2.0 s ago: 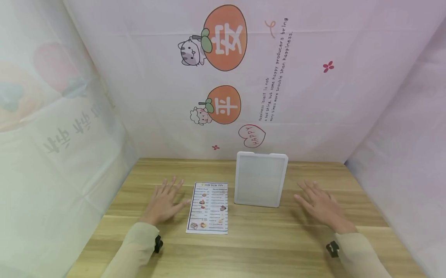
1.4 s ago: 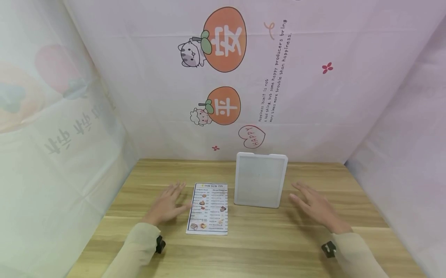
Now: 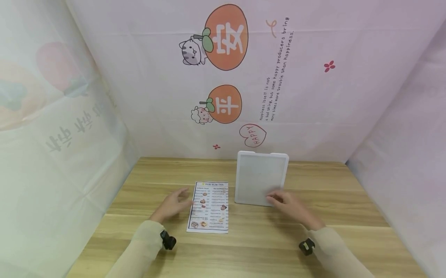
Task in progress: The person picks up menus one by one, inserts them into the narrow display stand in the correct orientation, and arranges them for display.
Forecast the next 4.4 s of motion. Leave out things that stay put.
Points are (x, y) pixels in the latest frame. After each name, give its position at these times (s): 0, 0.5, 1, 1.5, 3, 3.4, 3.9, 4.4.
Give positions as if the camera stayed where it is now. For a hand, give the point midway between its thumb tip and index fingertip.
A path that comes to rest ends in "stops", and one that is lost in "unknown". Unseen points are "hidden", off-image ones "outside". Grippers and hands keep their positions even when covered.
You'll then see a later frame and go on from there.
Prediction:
right hand: (271, 198) (255, 200) (244, 200) (237, 202) (232, 202) (233, 202) (230, 200) (229, 197)

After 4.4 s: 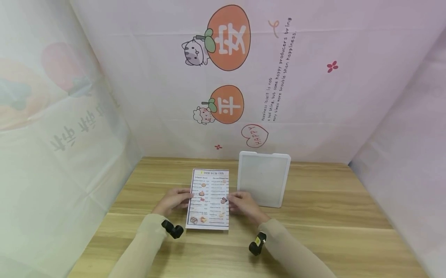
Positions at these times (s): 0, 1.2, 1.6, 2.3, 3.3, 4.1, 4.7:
printed dim sum menu sheet: (209, 198) (210, 188) (211, 185) (214, 176) (229, 162) (245, 148) (257, 137)
left hand: (197, 193) (199, 187) (199, 182) (200, 175) (214, 160) (229, 147) (239, 135)
right hand: (231, 197) (232, 187) (233, 183) (237, 176) (253, 162) (270, 148) (282, 138)

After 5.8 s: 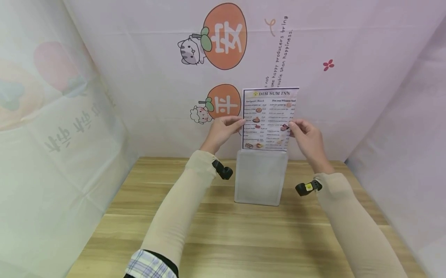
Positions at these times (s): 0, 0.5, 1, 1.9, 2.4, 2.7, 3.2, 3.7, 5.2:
printed dim sum menu sheet: (268, 121) (271, 120) (270, 120) (266, 123) (264, 126) (265, 129) (266, 132) (265, 136) (264, 146)
left hand: (249, 120) (252, 118) (252, 119) (249, 124) (248, 127) (248, 128) (249, 130) (248, 134) (248, 143)
right hand: (293, 123) (297, 121) (296, 121) (292, 125) (290, 127) (289, 130) (290, 133) (289, 138) (288, 149)

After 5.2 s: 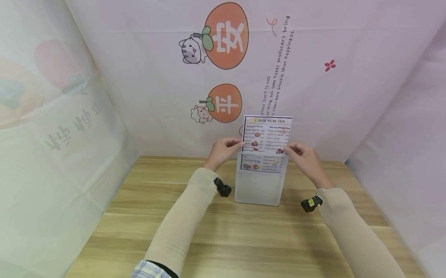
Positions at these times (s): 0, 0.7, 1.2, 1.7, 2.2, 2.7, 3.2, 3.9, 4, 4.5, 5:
printed dim sum menu sheet: (265, 146) (265, 149) (264, 150) (264, 151) (265, 151) (264, 151) (264, 152) (264, 155) stops

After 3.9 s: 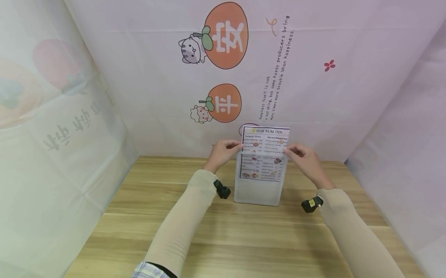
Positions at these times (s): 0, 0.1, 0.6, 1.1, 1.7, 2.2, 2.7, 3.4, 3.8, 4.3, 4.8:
printed dim sum menu sheet: (263, 155) (264, 156) (263, 157) (263, 158) (263, 158) (263, 158) (263, 158) (263, 161) (263, 164) stops

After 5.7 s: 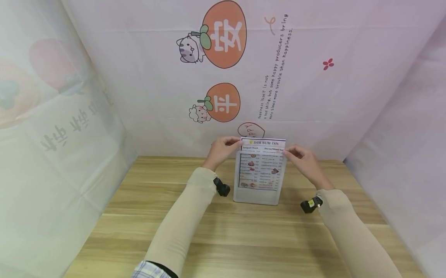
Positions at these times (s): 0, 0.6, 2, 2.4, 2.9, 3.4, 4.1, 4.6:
right hand: (288, 152) (289, 145) (289, 150) (289, 151) (289, 152) (289, 151) (286, 139) (284, 140)

